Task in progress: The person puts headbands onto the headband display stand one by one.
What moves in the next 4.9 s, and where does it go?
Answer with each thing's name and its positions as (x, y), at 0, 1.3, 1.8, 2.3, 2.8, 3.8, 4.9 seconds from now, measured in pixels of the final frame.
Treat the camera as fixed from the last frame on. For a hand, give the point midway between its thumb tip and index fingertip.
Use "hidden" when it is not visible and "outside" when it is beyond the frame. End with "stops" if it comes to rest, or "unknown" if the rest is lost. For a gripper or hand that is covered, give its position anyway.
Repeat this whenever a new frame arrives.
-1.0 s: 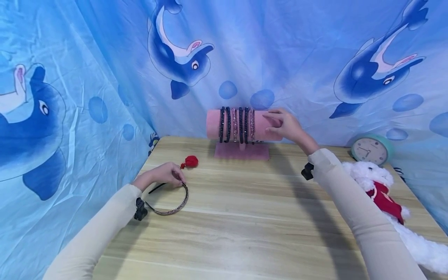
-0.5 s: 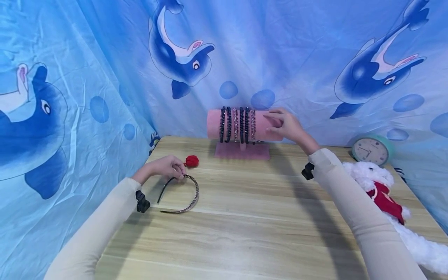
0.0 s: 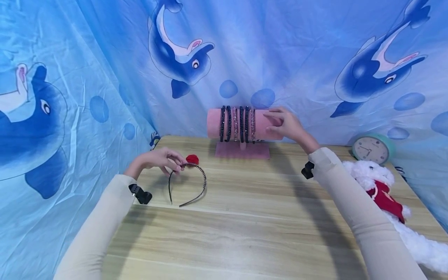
thin beaded headband: (188, 184) (190, 148) (193, 135) (197, 125) (200, 123) (208, 124) (209, 124)
left hand: (177, 167) (174, 140) (178, 129) (184, 120) (191, 116) (204, 120) (206, 117)

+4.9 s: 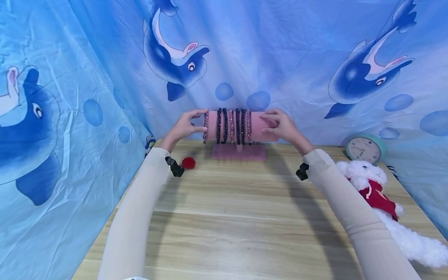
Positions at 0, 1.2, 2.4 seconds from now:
left hand: (203, 119) (209, 121) (188, 134)
right hand: (258, 123) (258, 123) (288, 133)

